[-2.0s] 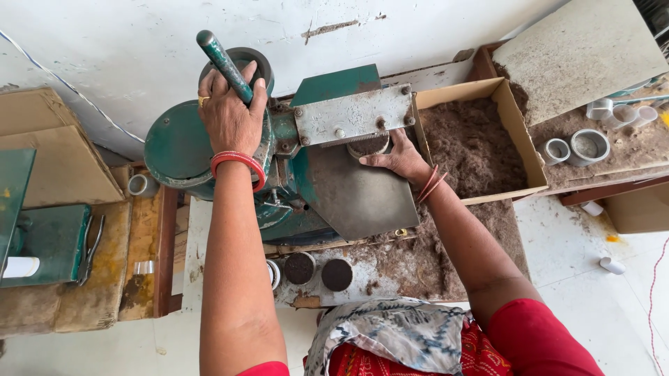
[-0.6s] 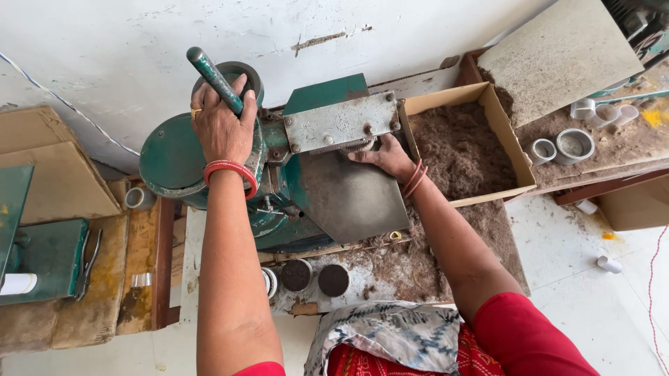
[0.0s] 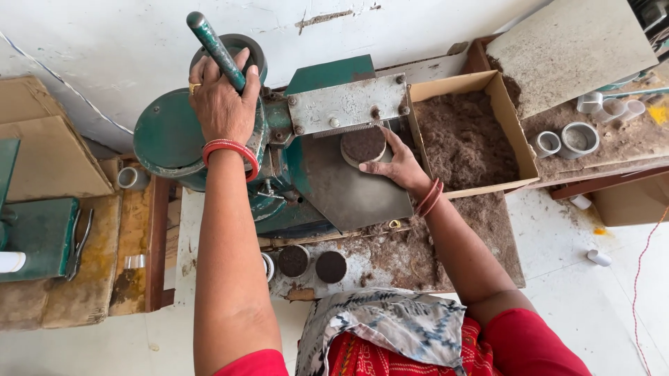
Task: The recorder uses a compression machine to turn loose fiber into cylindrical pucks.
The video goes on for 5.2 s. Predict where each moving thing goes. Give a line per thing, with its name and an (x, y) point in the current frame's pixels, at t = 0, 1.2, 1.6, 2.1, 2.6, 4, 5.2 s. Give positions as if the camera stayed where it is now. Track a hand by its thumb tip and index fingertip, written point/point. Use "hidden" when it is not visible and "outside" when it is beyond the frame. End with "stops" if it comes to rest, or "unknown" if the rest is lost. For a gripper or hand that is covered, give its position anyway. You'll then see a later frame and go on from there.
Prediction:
ring mold filled with brown fiber: (364, 146) (362, 143) (363, 131) (365, 150) (365, 131) (371, 160) (425, 212)
right hand: (363, 168)/(375, 126) (361, 162)/(378, 122) (360, 141)/(368, 115) (367, 177)/(376, 130) (357, 137)/(363, 113) (375, 183)/(377, 138) (418, 230)/(436, 199)

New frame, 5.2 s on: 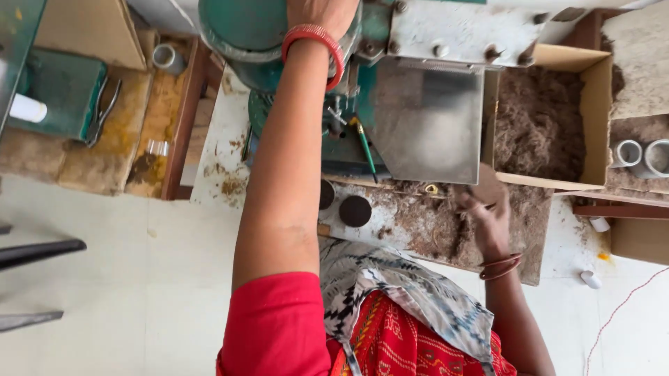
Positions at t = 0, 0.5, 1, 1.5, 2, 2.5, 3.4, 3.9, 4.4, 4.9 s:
ring mold filled with brown fiber: (483, 186) (354, 201) (362, 207) stops
ring mold filled with brown fiber: (325, 194) (323, 199) (321, 203) (465, 137) (471, 129) (477, 120) (460, 73) (453, 86) (459, 84) (454, 68)
right hand: (458, 202)/(483, 175) (347, 219)/(362, 176) (316, 219)/(308, 187) (425, 153)/(441, 104) (423, 158)/(429, 108) (430, 159)/(491, 98) (428, 101)/(457, 58) (427, 114)/(466, 68) (431, 115)/(457, 70) (432, 76)/(449, 46)

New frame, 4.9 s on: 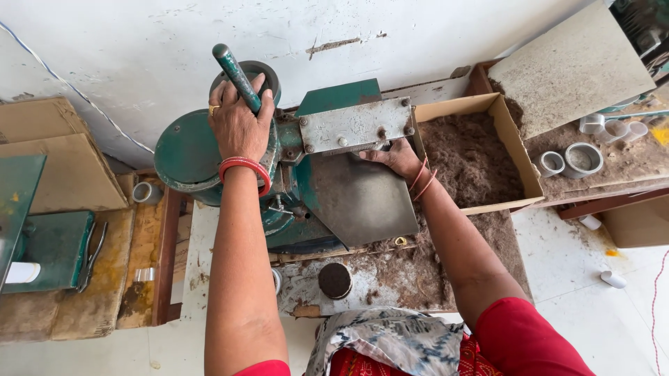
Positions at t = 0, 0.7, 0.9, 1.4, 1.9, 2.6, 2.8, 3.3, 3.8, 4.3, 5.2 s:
ring mold filled with brown fiber: (368, 151) (369, 164) (366, 159) (366, 159) (368, 169) (368, 152) (369, 165) (367, 163) (364, 154) (372, 174) (371, 166)
right hand: (364, 156)/(371, 130) (370, 187)/(382, 147) (366, 176)/(374, 141) (367, 166)/(372, 138) (369, 193)/(378, 151) (364, 155)/(369, 130) (373, 184)/(380, 146) (368, 185)/(378, 146) (364, 156)/(372, 127) (378, 201)/(384, 154) (373, 187)/(383, 147)

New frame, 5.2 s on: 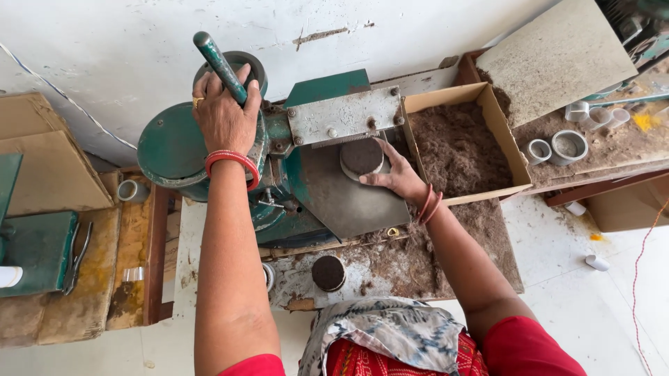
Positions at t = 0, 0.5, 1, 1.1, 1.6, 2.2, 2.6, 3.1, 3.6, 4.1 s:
ring mold filled with brown fiber: (362, 158) (360, 156) (358, 144) (359, 152) (364, 161) (360, 145) (366, 166) (359, 147) (368, 172) (358, 153)
right hand: (364, 179)/(373, 139) (361, 179)/(370, 139) (358, 152)/(365, 125) (363, 167)/(373, 134) (363, 186)/(374, 144) (358, 154)/(369, 123) (370, 199)/(376, 145) (358, 156)/(365, 130) (376, 197)/(377, 150) (357, 165)/(365, 134)

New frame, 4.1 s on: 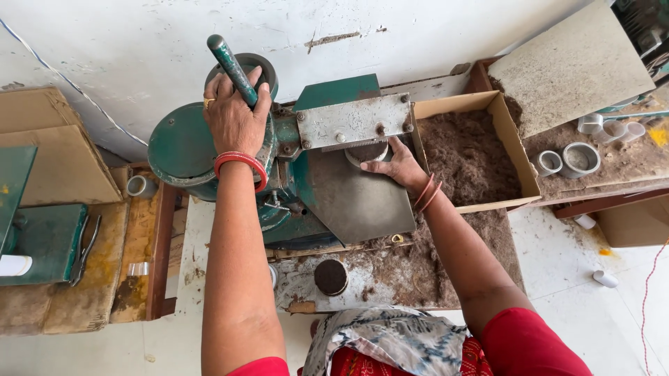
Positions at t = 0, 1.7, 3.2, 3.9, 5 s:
ring mold filled with brown fiber: (366, 153) (301, 274) stops
ring mold filled with brown fiber: hidden hidden (392, 189) (385, 165) (386, 168)
right hand: (364, 165)/(373, 134) (264, 307)/(252, 271) (379, 212)/(369, 180) (380, 192)/(394, 144) (387, 193)/(394, 143)

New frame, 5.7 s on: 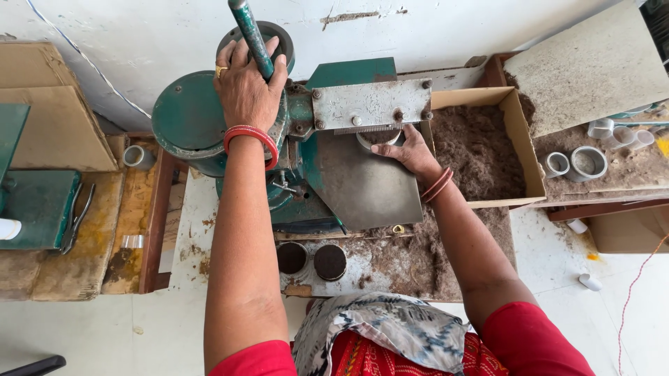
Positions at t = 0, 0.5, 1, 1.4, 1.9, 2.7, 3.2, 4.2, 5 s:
ring mold filled with brown fiber: (378, 137) (383, 157) (379, 144) (377, 134) (383, 156) (375, 134) (377, 154) (380, 163) (375, 135)
right hand: (376, 148)/(385, 119) (384, 180)/(397, 137) (376, 165)/(391, 126) (373, 138)/(382, 113) (388, 187)/(396, 138) (374, 142)/(383, 117) (378, 182)/(391, 135) (389, 186)/(395, 142) (371, 138)/(381, 112)

